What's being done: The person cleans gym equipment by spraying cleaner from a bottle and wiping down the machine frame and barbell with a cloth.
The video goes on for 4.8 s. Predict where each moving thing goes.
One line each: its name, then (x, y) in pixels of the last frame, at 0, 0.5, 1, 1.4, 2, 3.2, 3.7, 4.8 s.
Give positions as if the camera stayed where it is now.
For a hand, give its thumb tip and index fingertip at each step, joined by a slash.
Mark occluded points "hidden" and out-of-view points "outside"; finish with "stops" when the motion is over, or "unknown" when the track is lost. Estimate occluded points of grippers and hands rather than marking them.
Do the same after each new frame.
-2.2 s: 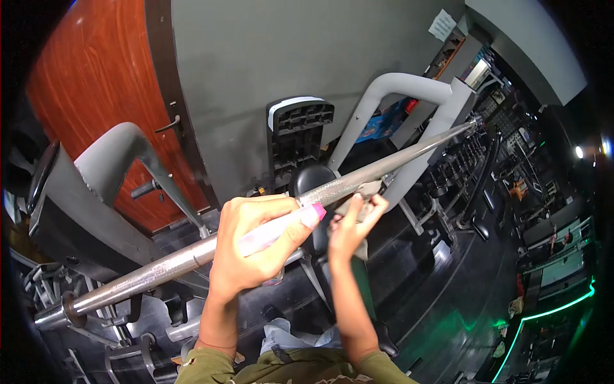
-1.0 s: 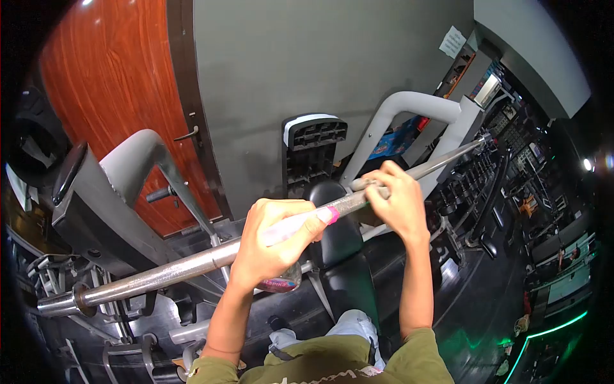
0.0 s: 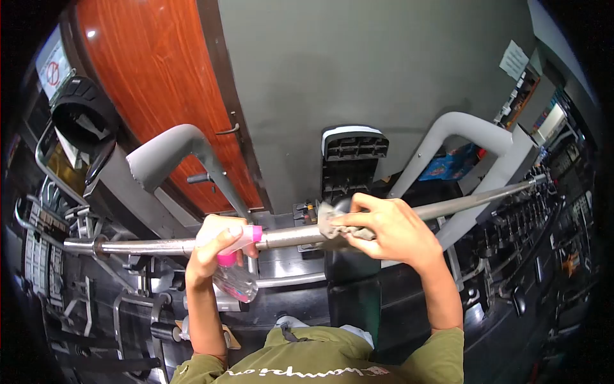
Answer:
clear spray bottle with pink nozzle: (232, 269) (242, 268) (231, 272) (225, 272) (222, 267) (314, 262) (304, 260) (302, 257)
grey-beige cleaning cloth: (338, 225) (341, 227) (377, 230) (357, 268) (337, 277) (389, 216) (414, 209) (396, 241)
left hand: (233, 226)/(252, 243) (227, 223)/(248, 238) (232, 216)/(251, 234) (236, 227)/(251, 248) (233, 221)/(246, 242) (349, 204)/(342, 232) (322, 210)/(327, 235) (327, 216)/(324, 239)
right hand: (351, 235)/(336, 220) (341, 231)/(327, 226) (378, 236)/(367, 220) (389, 240)/(382, 237) (365, 232)/(353, 234) (386, 219)/(387, 209) (404, 204)/(403, 199) (409, 228)/(420, 224)

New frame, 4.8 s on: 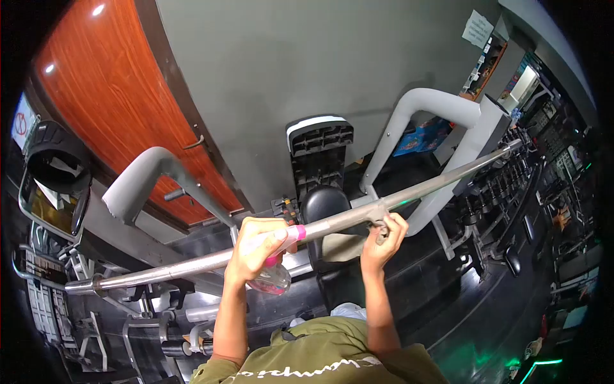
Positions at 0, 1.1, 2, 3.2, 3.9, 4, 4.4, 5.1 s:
clear spray bottle with pink nozzle: (271, 268) (270, 270) (264, 276) (297, 264) (380, 267) (373, 260) (348, 250) (348, 250)
grey-beige cleaning cloth: (365, 233) (343, 260) (383, 212) (410, 192) (412, 192) (412, 198) (360, 220) (433, 199)
left hand: (285, 230)/(290, 246) (285, 229)/(289, 248) (295, 230)/(297, 245) (270, 228)/(284, 229) (378, 223)/(369, 232) (366, 224)/(358, 227) (341, 195)/(340, 204) (338, 202)/(344, 210)
right hand: (376, 218)/(386, 214) (364, 235)/(358, 234) (378, 200)/(374, 191) (412, 199)/(409, 187) (412, 198)/(410, 188) (412, 203)/(412, 196) (368, 216)/(363, 217) (387, 190)/(378, 183)

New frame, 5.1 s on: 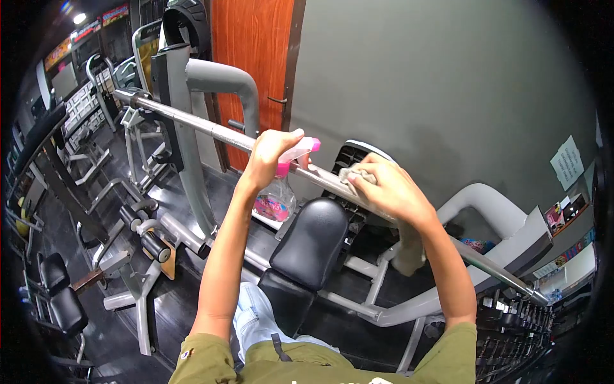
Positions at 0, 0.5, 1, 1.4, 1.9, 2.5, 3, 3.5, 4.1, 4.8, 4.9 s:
clear spray bottle with pink nozzle: (276, 188) (279, 188) (280, 188) (277, 193) (311, 207) (316, 205) (317, 206) (315, 206) (318, 206) stops
grey-beige cleaning cloth: (403, 235) (392, 231) (389, 205) (362, 219) (388, 207) (424, 214) (365, 253) (338, 251) (343, 248) (394, 231) (390, 255)
left hand: (296, 128)/(303, 158) (298, 138)/(304, 161) (296, 144)/(303, 164) (293, 148)/(303, 167) (348, 159)/(341, 189) (348, 158)/(345, 185) (347, 166)/(342, 188) stops
right hand: (353, 172)/(356, 171) (352, 176)/(356, 177) (380, 207)/(381, 195) (380, 216)/(355, 194) (377, 201)/(379, 191) (416, 205)/(421, 202) (399, 242)/(397, 236) (374, 216)/(366, 213) (375, 224)/(369, 220) (393, 223)/(397, 202) (409, 234)/(411, 214)

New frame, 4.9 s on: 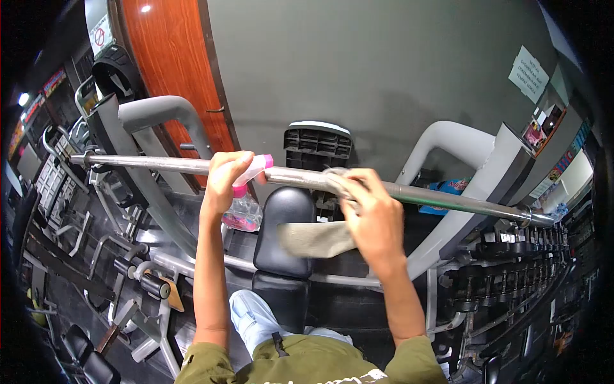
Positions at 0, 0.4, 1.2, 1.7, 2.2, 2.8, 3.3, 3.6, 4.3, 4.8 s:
clear spray bottle with pink nozzle: (243, 202) (244, 202) (293, 217) (309, 210) (305, 209) (305, 212) (307, 215) (308, 216) (315, 217) (317, 216)
grey-beige cleaning cloth: (331, 226) (434, 216) (426, 188) (420, 191) (389, 204) (369, 212) (355, 239) (351, 227) (389, 195) (462, 245)
left hand: (248, 153)/(260, 175) (250, 153)/(264, 172) (353, 178)/(325, 190) (361, 179)/(340, 195) (345, 201)/(330, 193) (351, 197)/(333, 196) (350, 199)/(338, 197) (349, 198)/(331, 196) (354, 200)/(336, 199) (356, 198)/(337, 195)
right hand: (345, 197)/(338, 176) (358, 173)/(348, 164) (422, 187)/(419, 179) (413, 183)/(410, 176) (395, 194)/(389, 182) (379, 212)/(376, 200) (399, 205)/(391, 202) (369, 206)/(362, 204) (382, 204)/(387, 186) (419, 187)/(415, 182)

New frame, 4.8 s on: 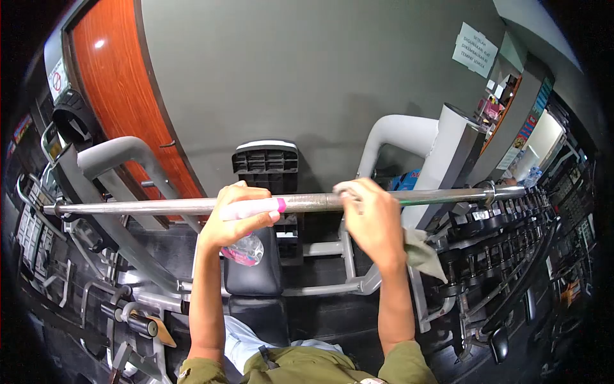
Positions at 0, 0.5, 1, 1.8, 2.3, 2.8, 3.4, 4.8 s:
clear spray bottle with pink nozzle: (244, 240) (246, 243) (246, 244) (247, 244) (304, 236) (329, 230) (315, 221) (330, 232)
grey-beige cleaning cloth: (408, 242) (383, 219) (378, 234) (365, 246) (355, 258) (433, 213) (422, 203) (411, 234)
left hand: (277, 217)/(261, 217) (284, 215)/(265, 216) (283, 220)/(267, 218) (281, 217)/(267, 219) (362, 208)/(346, 210) (384, 194)/(368, 203) (358, 194)/(348, 205) (369, 197)/(362, 200)
right hand: (347, 193)/(343, 188) (385, 196)/(382, 187) (394, 214)/(400, 200) (400, 208)/(393, 207) (380, 224)/(376, 220) (433, 209)/(435, 197) (417, 188)/(413, 183) (412, 213)/(419, 201)

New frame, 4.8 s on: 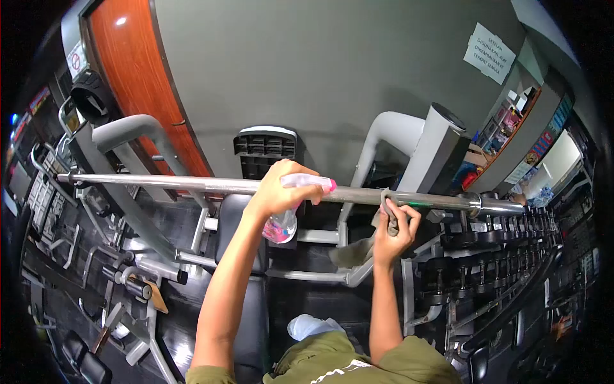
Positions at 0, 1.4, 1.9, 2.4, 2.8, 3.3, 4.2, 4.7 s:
clear spray bottle with pink nozzle: (282, 217) (312, 213) (312, 211) (310, 212) (309, 214) stops
grey-beige cleaning cloth: (374, 232) (400, 228) (383, 237) (385, 218) (367, 219) (358, 227) (410, 236) (408, 236)
left hand: (320, 189)/(320, 192) (357, 185)/(340, 199) (356, 179)/(341, 198) (354, 180)/(340, 200) (357, 183)/(340, 202) (357, 183)/(341, 200) (355, 186)/(337, 202) (354, 196)/(337, 206)
right hand: (379, 212)/(386, 201) (406, 221)/(411, 214) (403, 195)/(400, 188) (385, 202)/(383, 191) (365, 209)/(373, 209) (373, 206)/(371, 201) (430, 191)/(431, 189) (428, 207)/(430, 196)

